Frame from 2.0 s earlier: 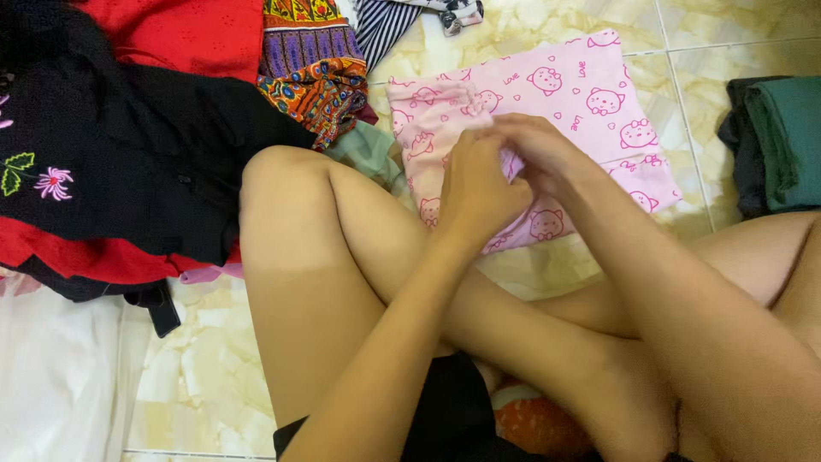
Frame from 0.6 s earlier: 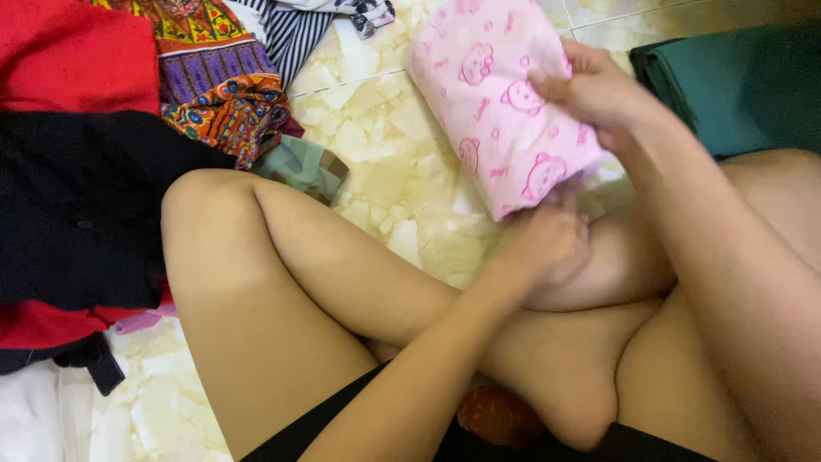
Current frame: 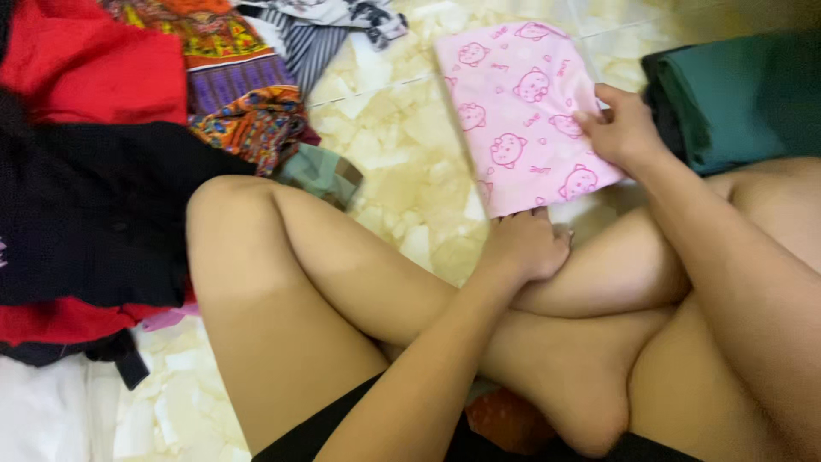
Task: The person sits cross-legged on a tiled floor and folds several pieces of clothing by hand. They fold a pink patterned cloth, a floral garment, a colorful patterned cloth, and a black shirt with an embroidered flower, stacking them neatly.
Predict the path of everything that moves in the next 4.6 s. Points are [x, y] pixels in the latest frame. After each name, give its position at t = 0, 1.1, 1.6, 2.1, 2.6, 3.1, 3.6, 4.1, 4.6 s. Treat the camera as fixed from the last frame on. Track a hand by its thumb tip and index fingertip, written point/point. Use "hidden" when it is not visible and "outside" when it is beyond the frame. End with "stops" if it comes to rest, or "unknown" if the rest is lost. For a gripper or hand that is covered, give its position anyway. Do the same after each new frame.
pink cartoon-print cloth: [523, 118] [526, 112] [524, 105] [520, 112] [526, 116] [505, 124] [504, 128] [494, 153] [484, 156]
left hand: [569, 232]/[542, 220] [564, 242]/[551, 227] [546, 249]/[530, 217] [531, 254]/[513, 228] [476, 185]/[457, 182] [468, 208]/[452, 210] [476, 210]/[454, 212] [496, 246]/[462, 238] [488, 253]/[456, 246]
right hand: [572, 120]/[589, 123] [517, 197]/[510, 162] [534, 177]/[555, 128] [553, 175]/[584, 133] [571, 197]/[608, 145] [576, 171]/[589, 172] [577, 184]/[589, 169] [585, 166]/[598, 150] [527, 141]/[552, 120]

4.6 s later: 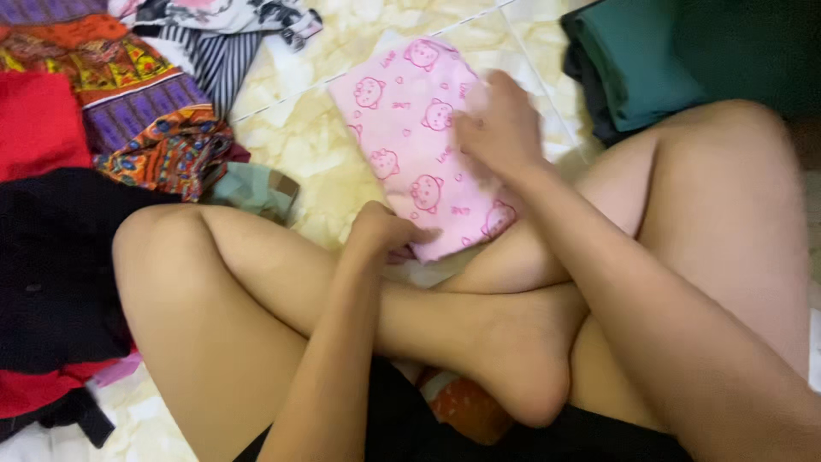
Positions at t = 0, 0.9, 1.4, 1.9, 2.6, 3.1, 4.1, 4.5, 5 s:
pink cartoon-print cloth: [421, 144] [430, 141] [433, 129] [468, 40] outside [779, 25] [763, 21] stops
left hand: [441, 242]/[410, 239] [427, 202]/[394, 190] [405, 198]/[385, 176] [401, 174]/[409, 175] [409, 181]/[414, 180] [416, 193]/[418, 190] [469, 227]/[459, 228] [420, 199]/[411, 200] [318, 26]/[304, 12]
right hand: [460, 123]/[483, 97] [497, 84]/[527, 70] [576, 82]/[577, 112] [483, 86]/[504, 40] [723, 39]/[774, 6] [615, 56]/outside [464, 210]/[477, 210] [494, 147]/[493, 151] [547, 104]/[527, 115]

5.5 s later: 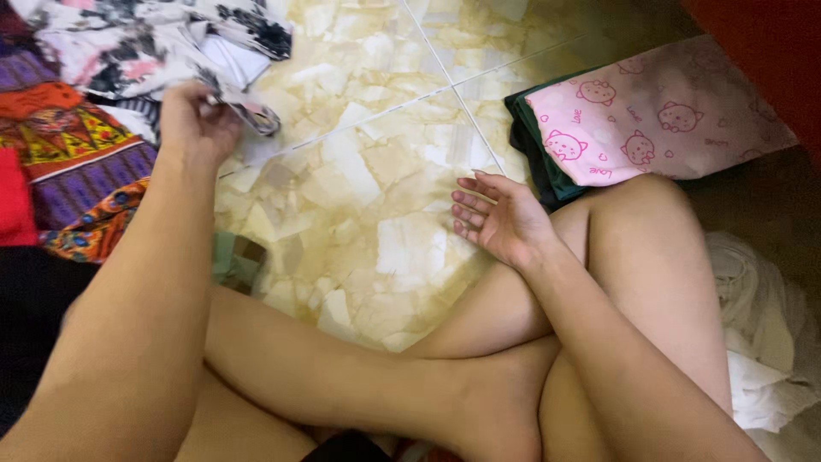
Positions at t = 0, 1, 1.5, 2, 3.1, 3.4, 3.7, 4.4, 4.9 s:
white floral garment: [160, 49] [387, 224] [283, 283] [390, 240] [274, 168] [344, 245] [251, 31] [218, 446] [379, 218]
left hand: [214, 97]/[203, 97] [424, 246]/[451, 265] [364, 280]/[380, 259] [281, 203]/[318, 207] [101, 134]/[109, 135] [207, 214]/[196, 223] outside [345, 89]/[313, 116] [372, 286]/[352, 284]
right hand: [478, 181]/[463, 189] [510, 181]/[487, 163] [394, 213]/[351, 223] [631, 111]/[597, 87] [557, 69]/[551, 73] [505, 183]/[507, 208] outside [347, 179]/[335, 68] [530, 27]/[488, 37]

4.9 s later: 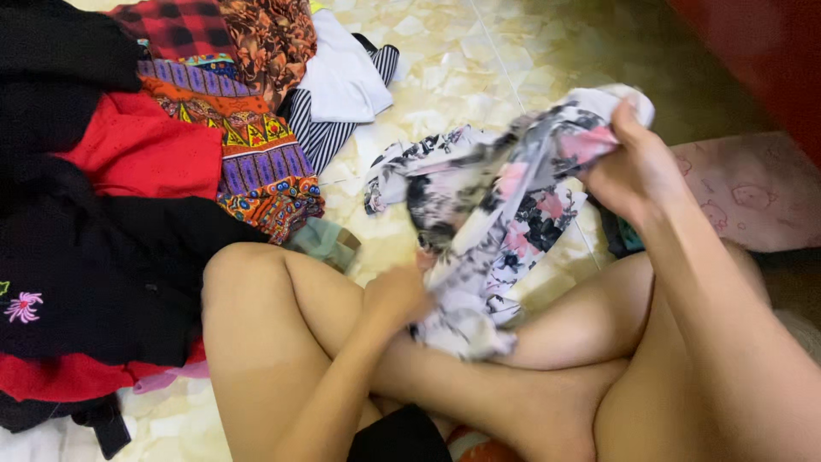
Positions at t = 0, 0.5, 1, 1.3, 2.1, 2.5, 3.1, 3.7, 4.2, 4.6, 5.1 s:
white floral garment: [494, 212] [486, 224] [502, 223] [500, 216] [487, 232] [485, 232] [475, 219] outside [487, 128] [498, 210] [446, 189]
left hand: [444, 291]/[424, 289] [355, 148]/[363, 148] [361, 178]/[361, 180] [309, 161]/[315, 167] [415, 205]/[389, 197] [434, 192]/[422, 187] [331, 261]/[329, 259] outside [313, 90]/[313, 108] [307, 251]/[306, 255] [276, 88]/[271, 98]
right hand: [621, 102]/[584, 106] [640, 206]/[580, 204] [684, 178]/[615, 179] [698, 164]/[633, 156] [620, 210]/[597, 220] [590, 220]/[588, 224] [631, 182]/[631, 198] outside [707, 102]/[693, 132] [669, 252]/[649, 251] [635, 92]/[652, 103]

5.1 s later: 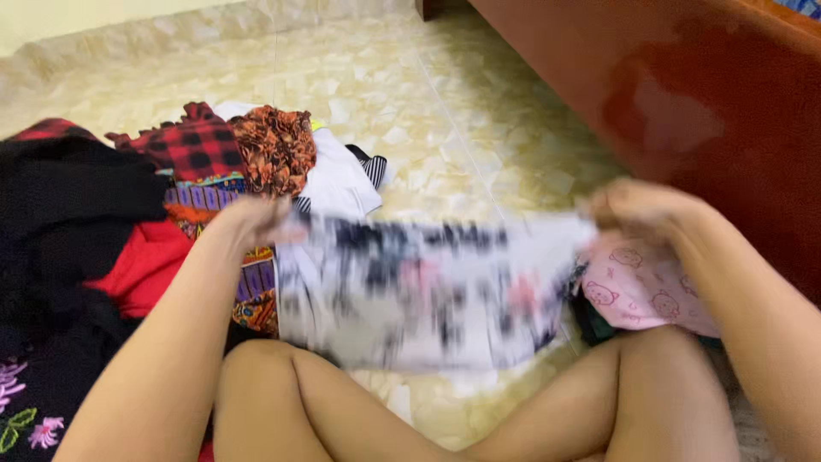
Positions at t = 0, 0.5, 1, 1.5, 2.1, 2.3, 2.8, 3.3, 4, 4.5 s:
white floral garment: [430, 289] [436, 69] [420, 273] [419, 277] [424, 274] [421, 256] outside [413, 273] [417, 250] [429, 258]
right hand: [575, 210]/[589, 219] [696, 43]/[703, 49] [586, 312]/[600, 310] [613, 337]/[626, 339] [632, 313]/[644, 308] [593, 208]/[597, 199] outside [606, 335]/[621, 333] [520, 272]/[535, 266] [545, 263]/[566, 272]

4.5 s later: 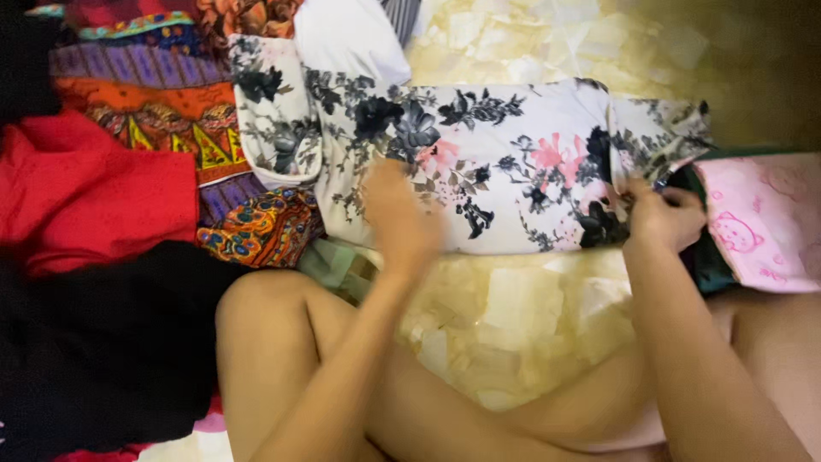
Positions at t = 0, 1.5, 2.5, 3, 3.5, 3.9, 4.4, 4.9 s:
white floral garment: [468, 164] [497, 201] [542, 209] [548, 208] [541, 206] [537, 207] [449, 200] [453, 203]
left hand: [420, 201]/[394, 173] [374, 236]/[335, 198] [442, 203]/[443, 183] [499, 256]/[501, 220] [491, 123]/[491, 102] [523, 257]/[508, 203] [384, 200]/[402, 217] [413, 235]/[381, 232]
right hand: [633, 187]/[660, 200] [675, 245]/[691, 256] [664, 236]/[671, 234] [663, 243]/[666, 234] [659, 245]/[672, 235] [653, 256]/[648, 236] [395, 265]/[416, 213] [505, 272]/[527, 266]

